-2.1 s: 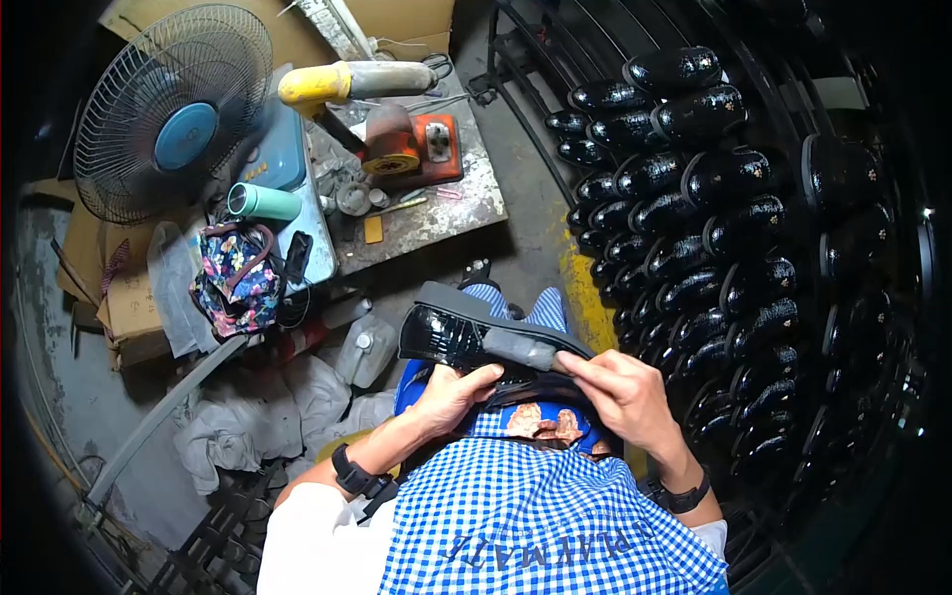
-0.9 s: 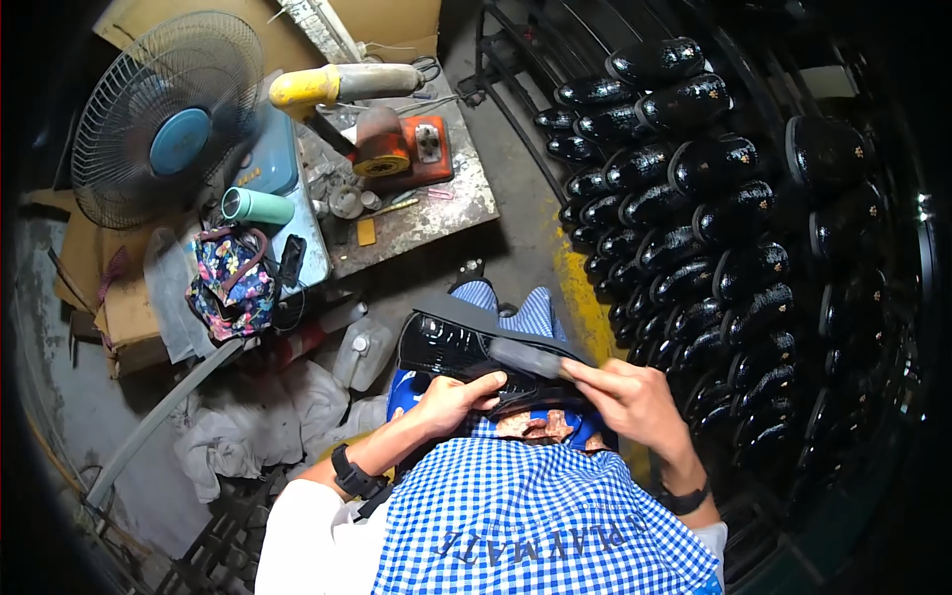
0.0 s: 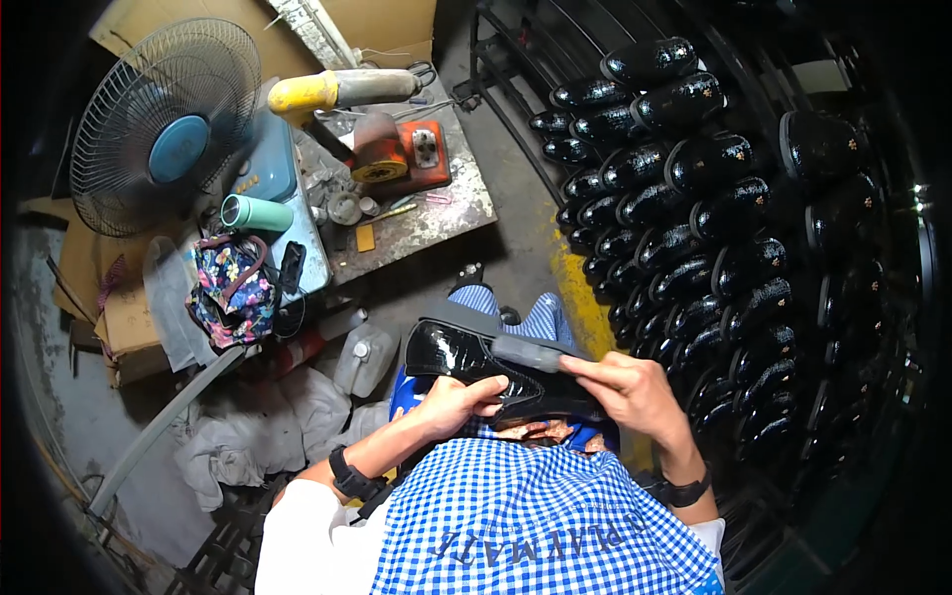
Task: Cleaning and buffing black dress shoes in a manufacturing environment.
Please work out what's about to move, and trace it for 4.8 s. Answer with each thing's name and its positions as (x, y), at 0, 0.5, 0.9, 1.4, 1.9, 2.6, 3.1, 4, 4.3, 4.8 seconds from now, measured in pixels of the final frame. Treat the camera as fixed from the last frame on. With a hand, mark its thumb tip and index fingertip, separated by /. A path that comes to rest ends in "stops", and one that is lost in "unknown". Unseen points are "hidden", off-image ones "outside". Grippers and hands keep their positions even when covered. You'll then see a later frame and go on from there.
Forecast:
gray-tipped polishing brush with wooden handle: (543, 357) (614, 233) (475, 243) (356, 218) (350, 215) (408, 259) (528, 361) (575, 377) (580, 372) (590, 377)
glossy black dress shoe: (501, 367) (474, 343) (428, 348) (404, 344) (386, 344) (376, 313) (446, 353) (498, 377) (507, 373) (513, 368)
left hand: (501, 378)/(508, 385) (470, 357)/(479, 357) (409, 352)/(413, 349) (391, 352)/(393, 348) (375, 351)/(377, 351) (364, 317)/(362, 309) (439, 360)/(442, 366) (495, 389)/(492, 395) (508, 386)/(509, 389) (500, 366)/(503, 375)
right hand: (589, 382)/(574, 361) (629, 289)/(629, 252) (505, 269)/(499, 251) (374, 230)/(367, 215) (364, 228)/(354, 212) (444, 252)/(440, 248) (577, 378)/(570, 359) (624, 398)/(616, 381) (625, 388)/(619, 372) (636, 398)/(630, 382)

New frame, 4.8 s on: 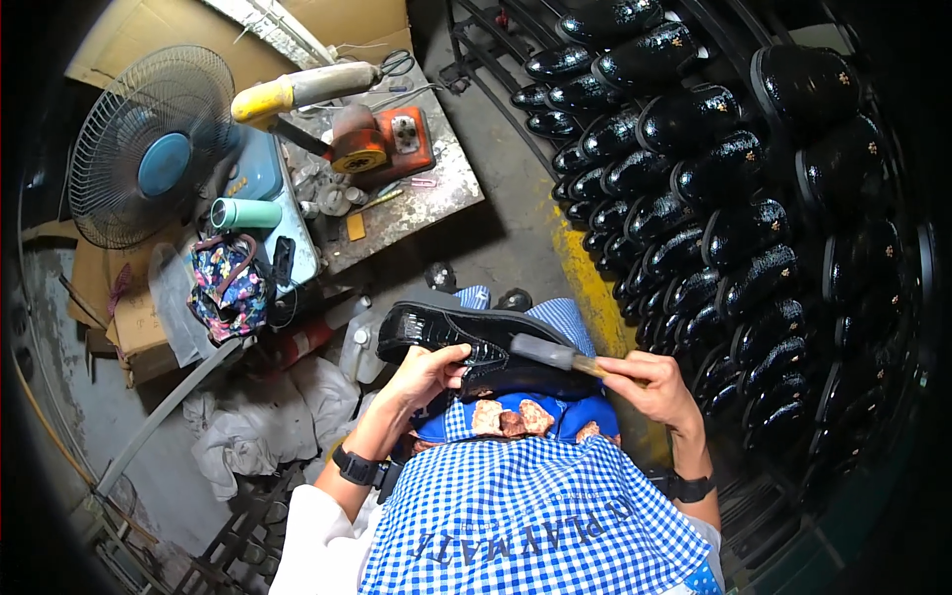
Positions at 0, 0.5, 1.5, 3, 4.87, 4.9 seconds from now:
gray-tipped polishing brush with wooden handle: (559, 357) (557, 355) (693, 271) (688, 278) (521, 127) (517, 122)
glossy black dress shoe: (485, 348) (498, 350) (506, 257) outside stops
glossy black dress shoe: (806, 88) (806, 88) (806, 88) (701, 100) (464, 155) (461, 151)
left hand: (465, 345)/(470, 355) (496, 364)/(494, 374) (494, 266)/(486, 265) (669, 119)/(642, 54) (397, 282)/(406, 276) (393, 287)/(402, 281)
right hand: (612, 381)/(604, 363) (605, 378)/(599, 358) (699, 325)/(705, 307) (671, 317)/(655, 295) (483, 179)/(507, 162) (479, 170)/(504, 154)

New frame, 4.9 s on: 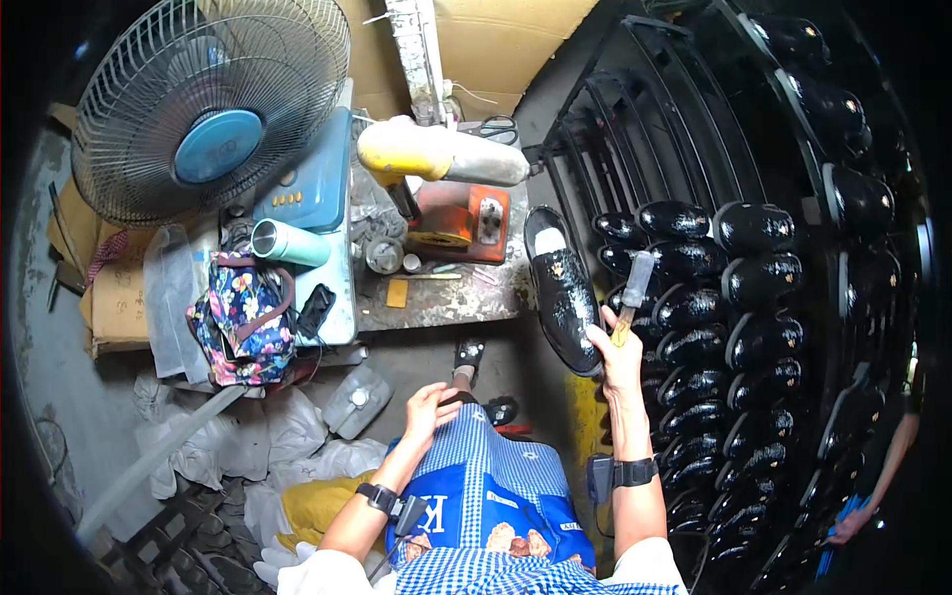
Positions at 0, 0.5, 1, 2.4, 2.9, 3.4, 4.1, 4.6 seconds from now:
gray-tipped polishing brush with wooden handle: (634, 293) (624, 262) (652, 341) (698, 537) (674, 547) (681, 541) (697, 484) (663, 471)
glossy black dress shoe: (564, 290) (554, 267) (576, 324) (736, 355) (831, 267) stops
glossy black dress shoe: (861, 199) (861, 199) (861, 199) (861, 199) (834, 406) (811, 451) (664, 393) (628, 387)
left hand: (437, 390)/(444, 384) (440, 370)/(447, 366) (440, 364)/(448, 359) (770, 462)/(819, 404) (873, 415)/(905, 410) (784, 486)/(833, 450) (592, 443)/(596, 444) (605, 419)/(585, 399)
right hand: (588, 332)/(603, 312) (577, 297)/(592, 277) (627, 365)/(611, 360) (677, 517)/(695, 494) (653, 538)/(662, 525) (663, 528)/(668, 512) (653, 476)/(653, 462) (627, 465)/(636, 444)

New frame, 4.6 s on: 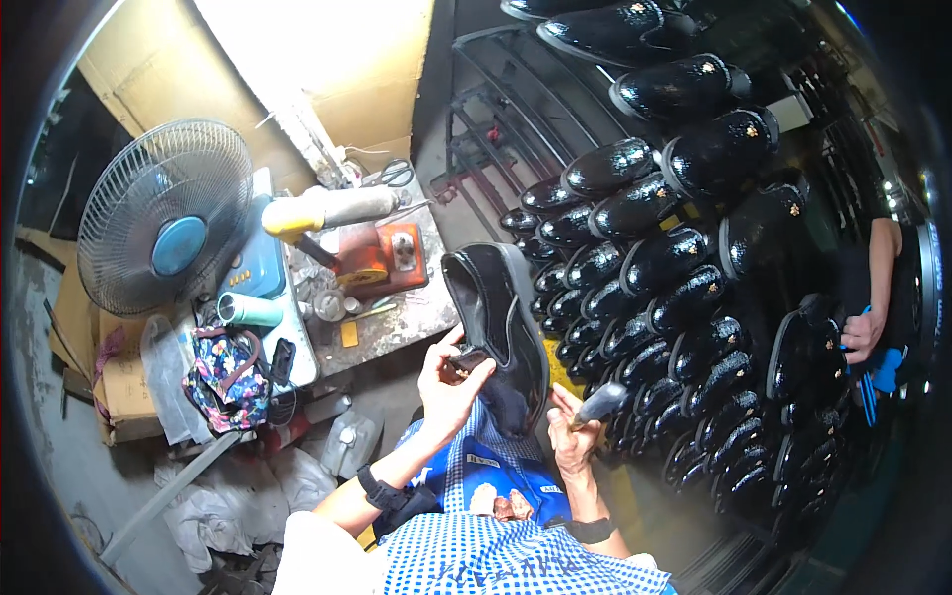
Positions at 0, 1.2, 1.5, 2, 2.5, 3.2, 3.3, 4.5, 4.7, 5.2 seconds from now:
gray-tipped polishing brush with wooden handle: (592, 409) (794, 426) (806, 414) (744, 485) (684, 409) (511, 394) (510, 397) (507, 400) (496, 393) (397, 325)
glossy black dress shoe: (498, 335) (760, 230) stops
glossy black dress shoe: (763, 231) (763, 231) (822, 356) (768, 387) (565, 411) (453, 419) (452, 420) (457, 434) (442, 434) (377, 419)
left hand: (492, 368)/(466, 355) (479, 348)/(488, 346) (496, 361)/(505, 360) (494, 340)/(501, 334) (539, 423)/(502, 406) (445, 391)/(468, 396) (442, 391)/(465, 397) (440, 399)/(466, 408) (423, 399)/(454, 407) (364, 421)/(391, 415)
right hand: (549, 411)/(557, 391) (780, 401)/(777, 401) (786, 378)/(773, 389) (707, 490)/(699, 469) (633, 444)/(618, 406) (534, 423)/(532, 398) (537, 428)/(534, 403) (532, 437)/(525, 418) (532, 419)/(524, 398) (418, 336)/(417, 322)

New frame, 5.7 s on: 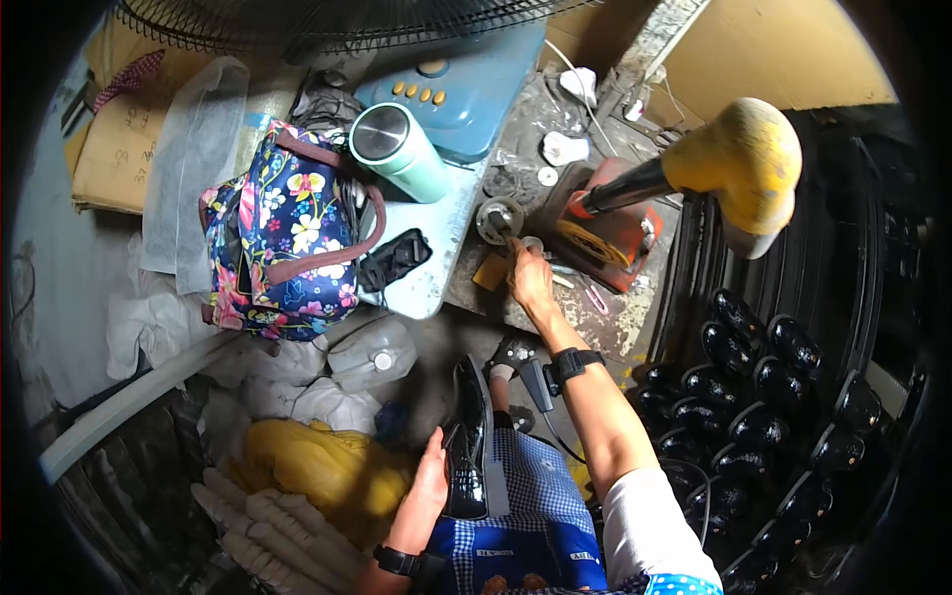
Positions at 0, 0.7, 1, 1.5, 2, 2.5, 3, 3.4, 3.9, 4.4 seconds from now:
gray-tipped polishing brush with wooden handle: (506, 234) (601, 365) (611, 522) (599, 590) outside outside outside (662, 592) (710, 577) outside
glossy black dress shoe: (470, 437) (478, 441) (542, 504) (564, 541) (581, 554) (612, 571) (612, 577) (623, 585) outside (633, 587)
left hand: (439, 431)/(468, 433) (449, 419)/(491, 428) (517, 473)/(558, 488) (570, 513)/(577, 519) (595, 531)/(592, 535) (627, 555)/(620, 550) (625, 559)/(620, 561) (635, 575)/(626, 574) outside/(623, 592) (632, 592)/(627, 582)
right hand: (513, 269)/(514, 241) (635, 410)/(622, 390) (647, 559)/(654, 540) outside outside outside outside outside outside outside

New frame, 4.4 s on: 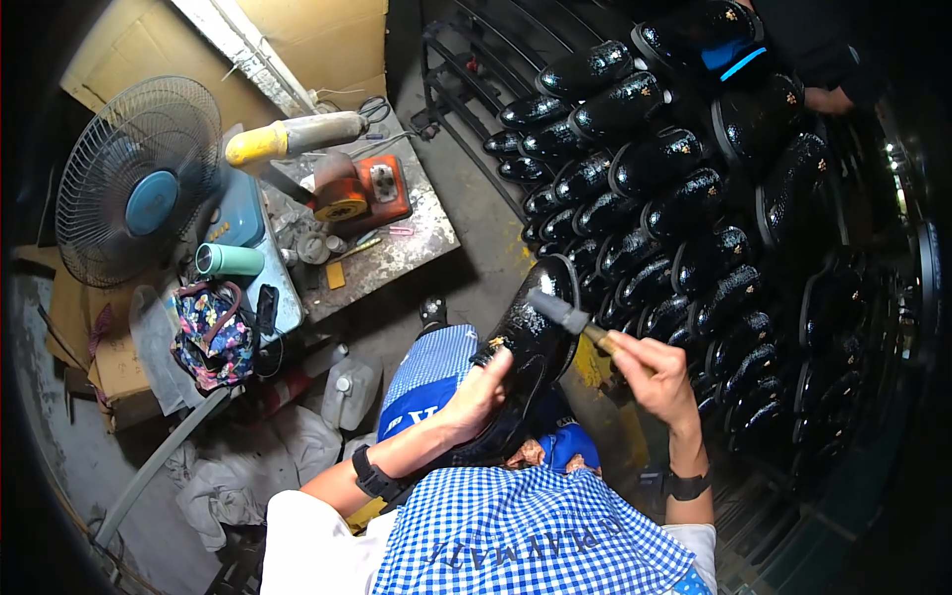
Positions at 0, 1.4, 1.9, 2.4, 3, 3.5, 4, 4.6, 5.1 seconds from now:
gray-tipped polishing brush with wooden handle: (573, 318) (544, 340) (560, 344) (677, 306) (650, 336) (566, 367) (576, 328) (654, 348) (618, 382)
glossy black dress shoe: (519, 354) (533, 297) (542, 299) (527, 306) (517, 340) (518, 347) (531, 298) (526, 235) (859, 274)
left hand: (504, 353)/(524, 357) (469, 284)/(521, 289) (485, 289)/(530, 295) (513, 318)/(528, 320) (536, 384)/(545, 369) (545, 394)/(543, 381) (548, 354)/(550, 347) (519, 310)/(521, 279) (861, 282)/(879, 272)
right hand: (617, 362)/(612, 343) (594, 379)/(596, 360) (600, 373)/(603, 359) (653, 360)/(667, 342) (648, 389)/(654, 369) (612, 405)/(608, 390) (626, 375)/(627, 357) (649, 393)/(654, 381) (604, 427)/(610, 417)

